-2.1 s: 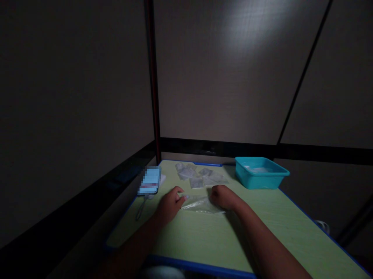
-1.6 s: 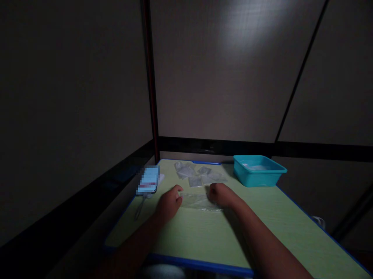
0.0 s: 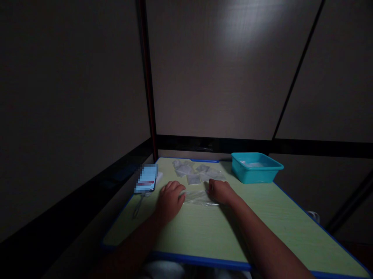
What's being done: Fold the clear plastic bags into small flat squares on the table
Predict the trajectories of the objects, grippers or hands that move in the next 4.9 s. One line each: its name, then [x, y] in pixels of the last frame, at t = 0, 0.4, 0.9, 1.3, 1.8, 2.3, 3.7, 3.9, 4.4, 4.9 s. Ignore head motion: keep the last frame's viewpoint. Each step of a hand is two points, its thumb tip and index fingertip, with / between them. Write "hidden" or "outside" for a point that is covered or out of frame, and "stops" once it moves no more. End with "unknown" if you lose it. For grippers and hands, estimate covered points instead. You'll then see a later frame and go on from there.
clear plastic bag: [198, 197] [201, 198] [203, 198] [208, 199] [213, 199] [215, 201] [217, 199] stops
left hand: [184, 195]/[187, 191] [193, 207]/[201, 200] [194, 213]/[201, 206] [193, 209]/[201, 202] [187, 201]/[193, 192] [206, 211]/[206, 193] [214, 211]/[212, 192] [211, 210]/[207, 191] [204, 204]/[197, 186] [207, 209]/[205, 192]
right hand: [210, 191]/[211, 188] [210, 191]/[211, 189] [210, 191]/[211, 189] [204, 189]/[202, 182] [198, 209]/[199, 192] [206, 215]/[203, 197] stops

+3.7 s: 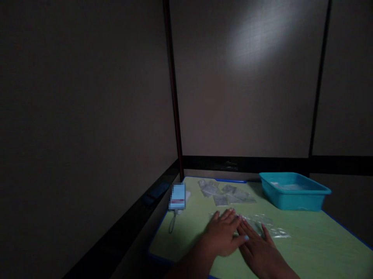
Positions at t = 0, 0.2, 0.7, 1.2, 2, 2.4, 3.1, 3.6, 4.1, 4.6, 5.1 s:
left hand: [246, 235]/[242, 215] [243, 235]/[236, 214] [234, 228]/[225, 207] [239, 234]/[235, 215] [235, 235]/[234, 218] unknown
right hand: [237, 240]/[233, 224] [237, 241]/[233, 224] [238, 242]/[233, 223] [237, 240]/[233, 222] [240, 239]/[234, 220] [244, 238]/[241, 221] [283, 236]/[281, 230] [276, 232]/[276, 229] [280, 229]/[283, 232] [248, 233]/[243, 217] [267, 242]/[264, 226]

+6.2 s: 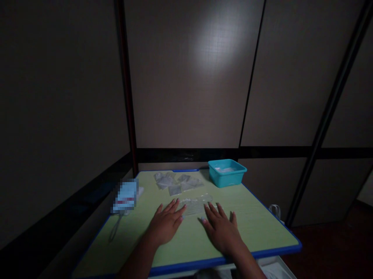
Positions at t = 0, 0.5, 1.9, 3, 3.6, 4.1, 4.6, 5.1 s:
clear plastic bag: [195, 205] [192, 205] [187, 205] stops
right hand: [204, 219]/[205, 205] [197, 211]/[199, 194] [197, 197]/[197, 194] unknown

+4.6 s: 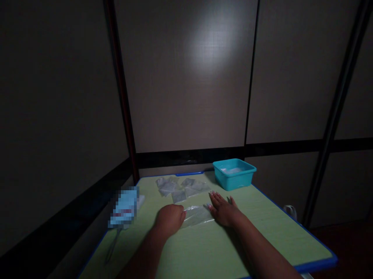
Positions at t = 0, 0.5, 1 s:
right hand: [210, 205]/[211, 194] [202, 221]/[198, 203] [210, 206]/[209, 193]

